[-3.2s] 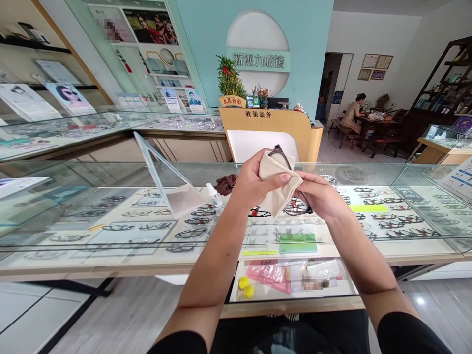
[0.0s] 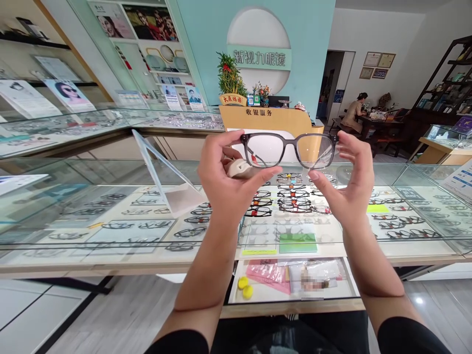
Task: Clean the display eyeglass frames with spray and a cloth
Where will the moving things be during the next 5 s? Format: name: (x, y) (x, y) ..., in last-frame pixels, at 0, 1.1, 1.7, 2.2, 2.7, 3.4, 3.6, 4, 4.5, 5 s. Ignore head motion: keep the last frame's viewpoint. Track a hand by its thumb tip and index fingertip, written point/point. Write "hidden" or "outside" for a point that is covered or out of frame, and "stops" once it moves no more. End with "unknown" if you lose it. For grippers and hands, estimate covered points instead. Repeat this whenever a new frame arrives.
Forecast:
beige cleaning cloth: hidden (238, 171) (237, 170) (238, 169) (238, 172) (249, 170) (249, 171) (242, 167) (233, 162) (232, 163)
right hand: (309, 170)/(332, 129) (315, 165)/(323, 137) (318, 166)/(326, 138) (318, 167)/(335, 133) (319, 164)/(330, 133) (328, 150)/(317, 145) (334, 149)/(317, 144) (339, 150)/(323, 142) (349, 159)/(331, 139) (349, 162)/(332, 141)

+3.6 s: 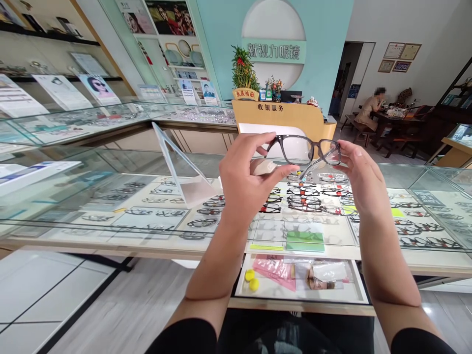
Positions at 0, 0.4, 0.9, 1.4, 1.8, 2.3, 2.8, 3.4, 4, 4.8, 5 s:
gray-framed eyeglasses: (308, 150) (306, 147) (304, 143) (305, 144) (307, 140) (299, 139) (298, 137) (308, 148) (312, 153) stops
beige cleaning cloth: (262, 168) (256, 163) (246, 158) (245, 159) (249, 159) (252, 160) (253, 160) (261, 168) (265, 169) (268, 172) (267, 172)
left hand: (299, 163)/(276, 137) (290, 159)/(269, 133) (273, 154)/(261, 130) (271, 158)/(259, 128) (276, 164)/(256, 121) (279, 165)/(250, 114) (283, 159)/(247, 110) (296, 171)/(255, 121) (297, 177)/(264, 126) (301, 174)/(268, 125) (300, 174)/(267, 124)
right hand: (353, 149)/(333, 142) (359, 150)/(340, 140) (372, 160)/(352, 138) (373, 164)/(354, 139) (355, 165)/(360, 128) (341, 175)/(355, 127) (338, 169)/(349, 128) (356, 158)/(353, 139) (362, 153)/(355, 148) (363, 152)/(358, 146) (362, 152)/(357, 140)

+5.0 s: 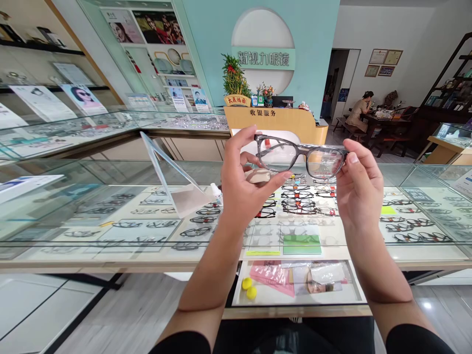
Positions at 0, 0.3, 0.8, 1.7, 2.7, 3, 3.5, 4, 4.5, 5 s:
gray-framed eyeglasses: (302, 157) (300, 158) (297, 163) (291, 163) (320, 173) (307, 170) (317, 161) (328, 194) (324, 194) (321, 188)
beige cleaning cloth: (258, 177) (255, 178) (251, 183) (252, 182) (275, 197) (281, 202) (279, 233) stops
left hand: (292, 177)/(256, 130) (291, 177)/(254, 133) (293, 189)/(245, 142) (291, 183)/(241, 141) (282, 154)/(291, 165) (293, 157)/(291, 182) (295, 202)/(299, 217) (295, 209)/(297, 220) stops
right hand: (348, 154)/(344, 143) (347, 155)/(338, 148) (342, 154)/(333, 152) (331, 155)/(322, 162) (302, 189)/(300, 156) (294, 185)/(295, 177) (314, 173)/(318, 166) (335, 204)/(335, 198) (333, 207)/(331, 200) (334, 193)/(330, 193)

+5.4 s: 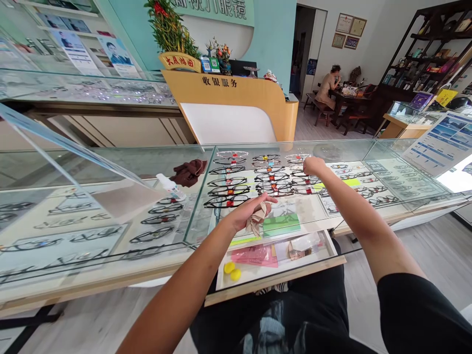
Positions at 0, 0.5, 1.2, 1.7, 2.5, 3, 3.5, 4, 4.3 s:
black round-framed eyeglasses: (301, 166) (300, 153) (268, 197) (273, 195) (282, 198) (280, 198) (282, 193) (293, 175) (301, 172)
beige cleaning cloth: (258, 217) (254, 218) (252, 208) (251, 202) (242, 204) (237, 199) (250, 207) (245, 201) (241, 196)
left hand: (272, 193)/(274, 204) (273, 193)/(275, 203) (271, 193)/(265, 193) (277, 198)/(267, 197) (259, 190)/(246, 200) (239, 179)/(242, 181) (256, 190)/(263, 186) (253, 184)/(247, 191) (242, 184)/(247, 177)
right hand: (308, 172)/(303, 171) (309, 158)/(303, 156) (276, 203)/(264, 201) (275, 196)/(277, 195) (282, 199)/(286, 201) (285, 195)/(283, 198) (286, 193)/(278, 192) (295, 181)/(295, 182) (302, 175)/(301, 178)

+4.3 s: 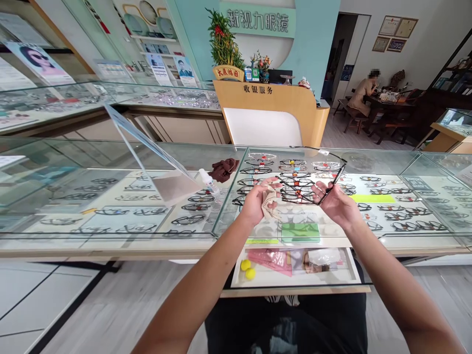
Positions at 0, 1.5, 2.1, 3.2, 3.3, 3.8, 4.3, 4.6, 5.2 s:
black round-framed eyeglasses: (330, 182) (356, 179) (311, 198) (308, 202) (309, 201) (315, 196) stops
beige cleaning cloth: (270, 202) (256, 199) (256, 199) (256, 199) (256, 199) (256, 199) (256, 199) (256, 199) (254, 193)
small white spray bottle: (208, 181) hidden (270, 197) (292, 211) (288, 207) (221, 174) (203, 178) (202, 180) (206, 182)
right hand: (330, 185)/(329, 188) (362, 174)/(359, 179) (309, 202)/(313, 203) (310, 202)/(312, 204) (310, 202)/(313, 204) (316, 196)/(320, 199) stops

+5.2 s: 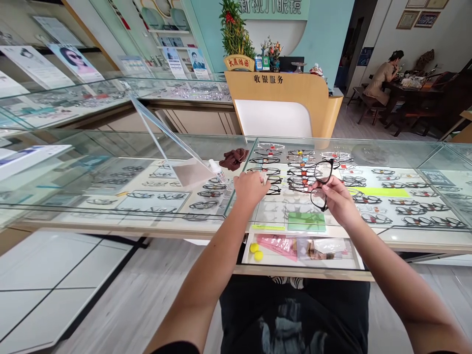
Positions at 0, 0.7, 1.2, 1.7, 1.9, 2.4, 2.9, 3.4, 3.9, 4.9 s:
black round-framed eyeglasses: (322, 184) (324, 177) (340, 109) (339, 89) (336, 92) (320, 116) (347, 87) (332, 95) (333, 97) (326, 92)
beige cleaning cloth: (262, 178) (265, 166) (315, 108) (314, 73) (317, 67) (305, 108) (312, 76) (314, 60) (327, 64) (314, 95)
left hand: (267, 182)/(261, 185) (255, 154)/(249, 157) (279, 101)/(287, 104) (280, 79)/(288, 81) (279, 85)/(289, 90) (304, 133)/(303, 138) (303, 113)/(290, 118) (314, 98)/(292, 113) (313, 119)/(299, 125) (330, 107)/(316, 111)
right hand: (322, 185)/(326, 188) (324, 175)/(329, 179) (342, 104)/(346, 115) (343, 77)/(343, 86) (339, 85)/(337, 92) (326, 119)/(323, 122) (346, 78)/(349, 86) (333, 82)/(333, 91) (335, 82)/(332, 91) (324, 84)/(327, 99)

